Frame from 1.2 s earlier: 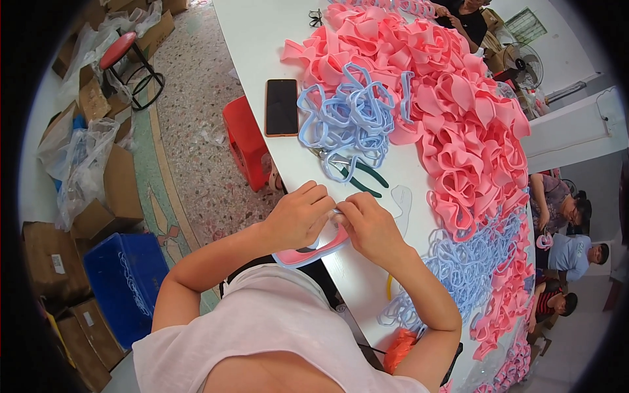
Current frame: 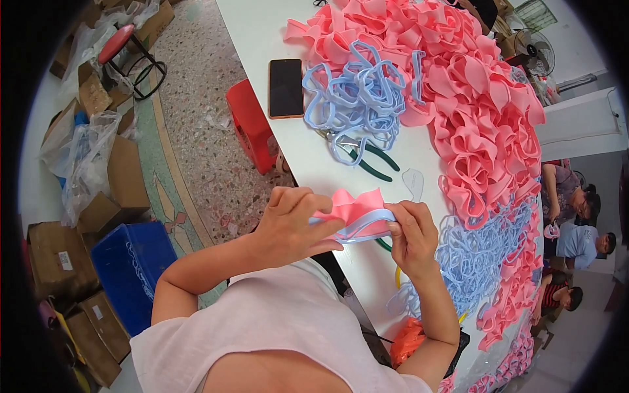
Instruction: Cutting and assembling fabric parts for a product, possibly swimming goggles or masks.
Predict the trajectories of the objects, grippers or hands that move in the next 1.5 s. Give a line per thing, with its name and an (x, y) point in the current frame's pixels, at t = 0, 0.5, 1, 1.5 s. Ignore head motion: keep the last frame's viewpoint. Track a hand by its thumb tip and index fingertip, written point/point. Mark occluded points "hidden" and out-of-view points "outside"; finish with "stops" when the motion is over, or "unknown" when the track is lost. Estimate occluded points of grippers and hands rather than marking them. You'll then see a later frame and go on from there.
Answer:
pink goggle seal with light blue frame: (356, 217) (339, 248) (323, 272) (324, 277)
left hand: (333, 246)/(340, 225) (321, 270)/(321, 257) (309, 289)/(309, 279) (306, 294)/(309, 290)
right hand: (384, 218)/(389, 204) (337, 270)/(343, 253) (323, 293)/(324, 275) (323, 294)/(322, 283)

